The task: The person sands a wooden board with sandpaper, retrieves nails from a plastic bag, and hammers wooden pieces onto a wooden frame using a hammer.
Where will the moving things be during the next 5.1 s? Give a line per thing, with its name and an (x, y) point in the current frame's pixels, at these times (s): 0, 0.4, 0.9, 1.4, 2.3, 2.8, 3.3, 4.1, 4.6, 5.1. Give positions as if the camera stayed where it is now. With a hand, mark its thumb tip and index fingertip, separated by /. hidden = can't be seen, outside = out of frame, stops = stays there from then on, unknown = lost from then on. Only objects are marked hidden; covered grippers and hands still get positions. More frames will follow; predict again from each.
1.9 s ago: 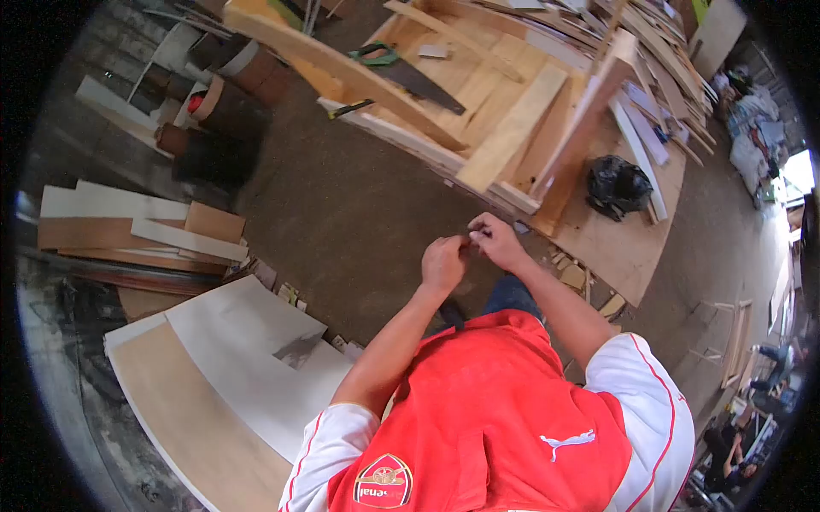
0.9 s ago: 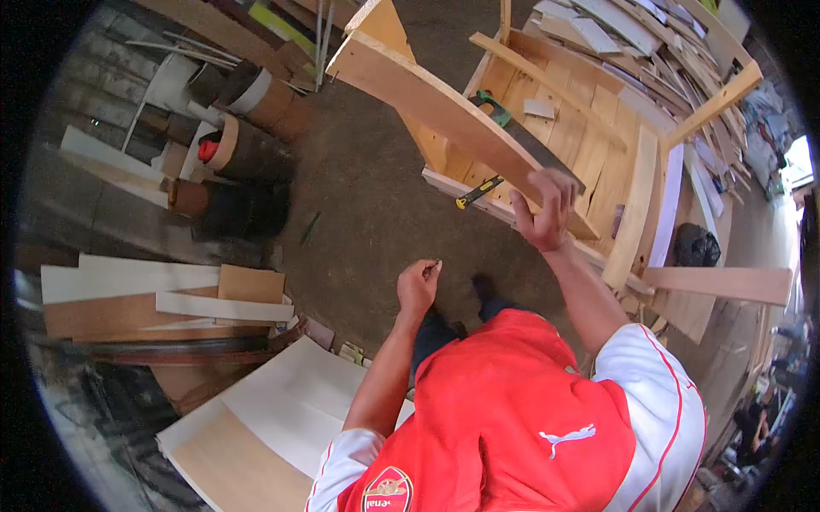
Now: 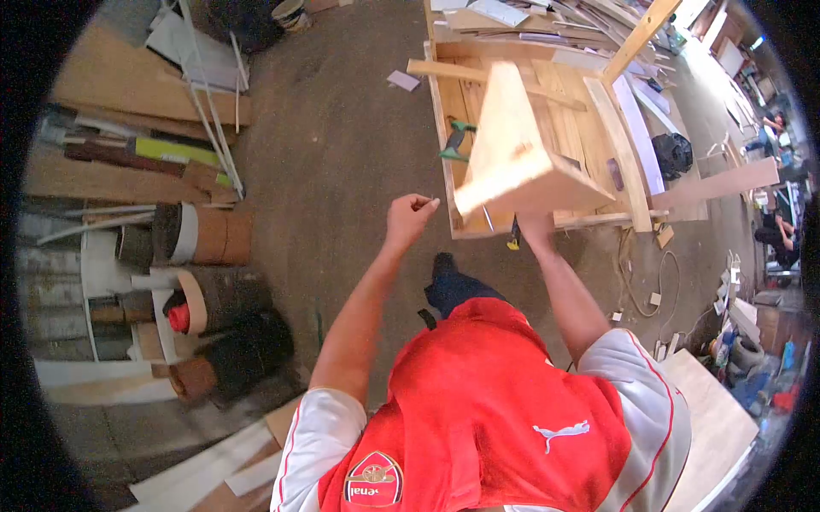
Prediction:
yellow-handled hammer: (515, 233) (523, 180) (526, 174) (531, 180) (532, 175) (531, 180) (532, 195) (531, 210) (519, 218) (511, 226)
green-handled hand saw: (461, 141) (511, 160) (521, 165) (516, 148) stops
small metal nail: (434, 201) hidden hidden hidden (501, 187) (489, 200) (482, 211) stops
left hand: (435, 202)/(429, 204) (474, 147)/(466, 148) (479, 133)/(472, 133) (485, 113)/(477, 113) (501, 197)/(495, 198) (484, 215)/(479, 215) (479, 219)/(472, 217) stops
right hand: (515, 202)/(527, 196) (518, 203)/(525, 207) (520, 206)/(534, 214) (610, 223)/(581, 209) (524, 204)/(542, 208) (525, 209)/(532, 216) (521, 228)/(528, 237) (517, 248)/(524, 255) (506, 255)/(515, 254) (502, 263)/(515, 258)

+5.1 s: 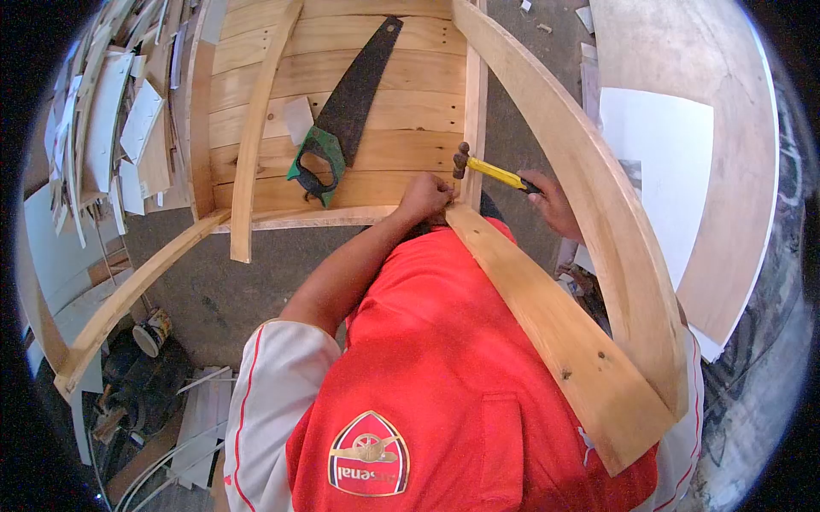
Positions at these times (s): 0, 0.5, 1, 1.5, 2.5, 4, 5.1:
yellow-handled hammer: (493, 172) (491, 174) (494, 150) (489, 172) (492, 173) (490, 169) (485, 177)
left hand: (456, 195)/(447, 196) (455, 196)/(447, 196) (455, 197)/(446, 195) (456, 198)/(447, 197) (447, 223)/(447, 206) (445, 222)/(440, 214) (448, 220)/(445, 208)
right hand: (531, 194)/(527, 175) (524, 195)/(515, 173) (531, 179)/(523, 158) (523, 189)/(516, 169) (525, 197)/(517, 176) (528, 205)/(518, 177) (531, 210)/(515, 183)

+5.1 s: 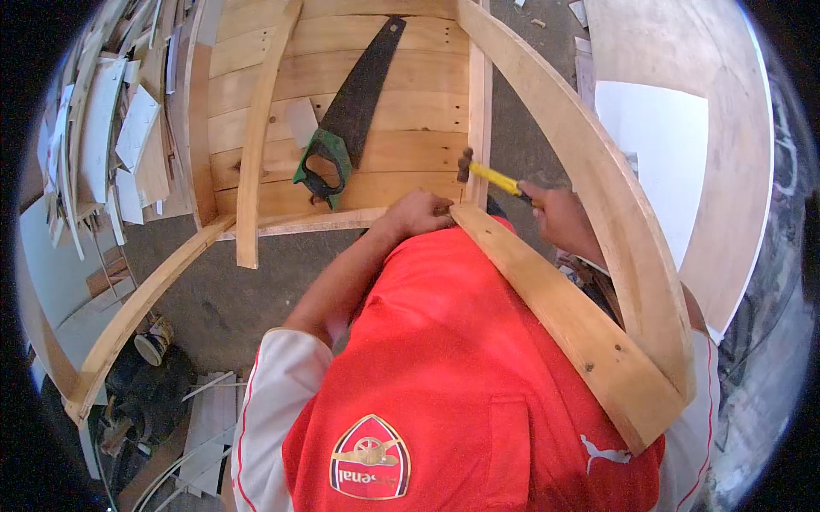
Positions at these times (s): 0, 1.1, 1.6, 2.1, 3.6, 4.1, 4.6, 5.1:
yellow-handled hammer: (496, 178) (490, 186) (500, 138) (490, 156) (484, 191) (495, 145) (491, 162) (485, 194)

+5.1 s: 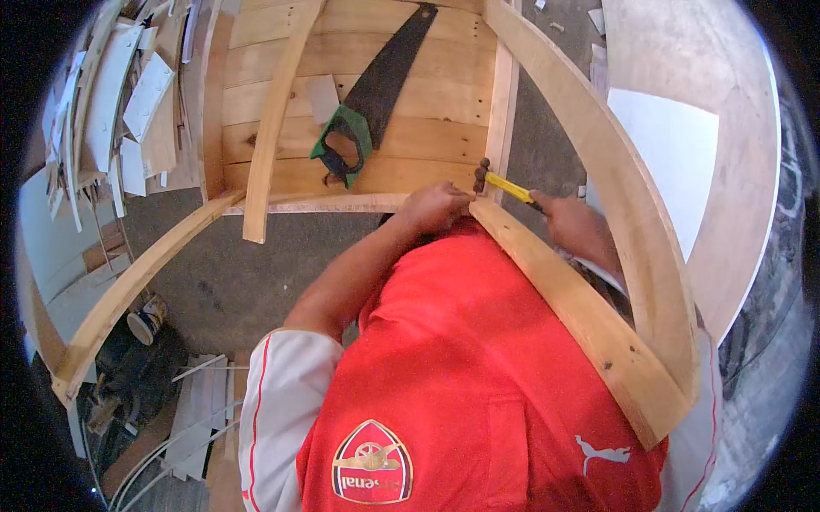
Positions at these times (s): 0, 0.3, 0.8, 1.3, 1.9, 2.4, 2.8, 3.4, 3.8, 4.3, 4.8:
yellow-handled hammer: (507, 186) (508, 187) (515, 144) (506, 192) (530, 163) (531, 235) (497, 263) (509, 229) (507, 235) (515, 233) (501, 224)
left hand: (465, 216)/(471, 202) (463, 215)/(470, 203) (463, 215)/(473, 202) (463, 215)/(467, 203) (468, 210)/(477, 197) (454, 215)/(468, 196) (450, 205)/(464, 189) (453, 208)/(461, 186) (454, 215)/(462, 197) (454, 209)/(456, 193) (452, 210)/(457, 193)
right hand: (551, 217)/(536, 191) (553, 212)/(538, 187) (557, 193)/(547, 167) (549, 221)/(535, 195) (555, 214)/(557, 198) (526, 265)/(528, 258) (496, 288)/(502, 282) (511, 250)/(516, 242) (513, 252)/(520, 242) (513, 249)/(521, 237) (508, 242)/(513, 231)

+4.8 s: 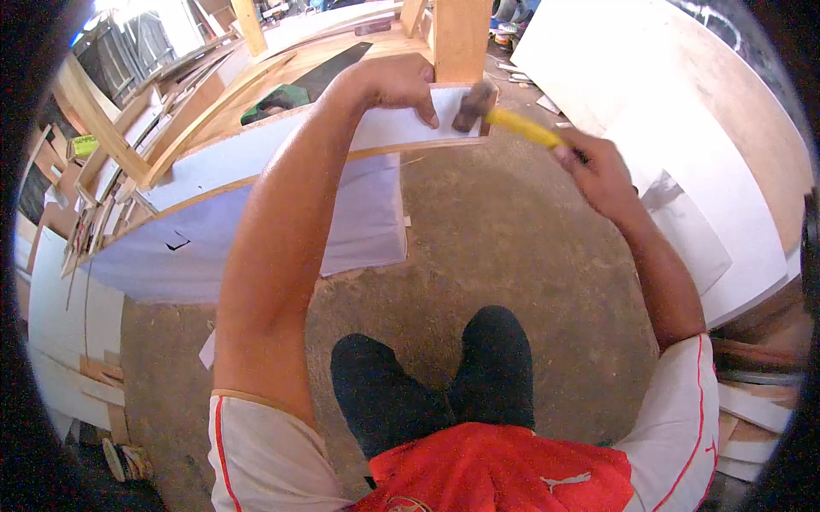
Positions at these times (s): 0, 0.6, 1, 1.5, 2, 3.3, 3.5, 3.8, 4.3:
yellow-handled hammer: (520, 125) (532, 99) (522, 113) (518, 128) (519, 165) (511, 141) (506, 141) (507, 143) (496, 147)
right hand: (555, 151)/(551, 138) (562, 132)/(555, 113) (560, 137)/(558, 121) (555, 148)/(551, 127) (534, 203)/(533, 189) (528, 180)/(530, 150) (525, 177)/(528, 148) (529, 182)/(530, 154) (519, 184)/(516, 155)

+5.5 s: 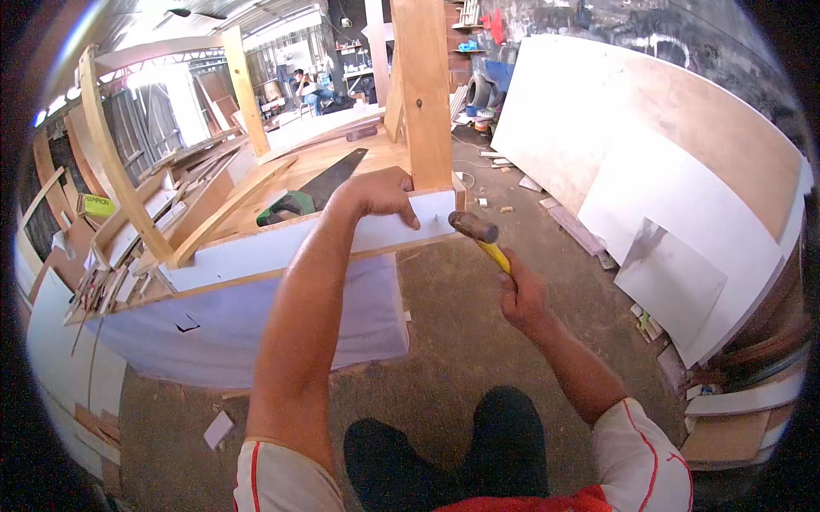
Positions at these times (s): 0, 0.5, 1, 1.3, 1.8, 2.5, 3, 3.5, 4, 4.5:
yellow-handled hammer: (495, 253) (471, 250) (492, 254) (474, 262) (484, 266) (465, 274) (470, 273) (455, 261) (464, 263) (468, 271)
right hand: (502, 278)/(502, 248) (489, 277)/(486, 249) (492, 275)/(494, 246) (482, 278)/(482, 252) (486, 279)/(488, 253) (466, 299)/(464, 289) (463, 298)/(458, 293) (458, 289)/(459, 286) (461, 290)/(457, 286) (466, 295)/(464, 289)

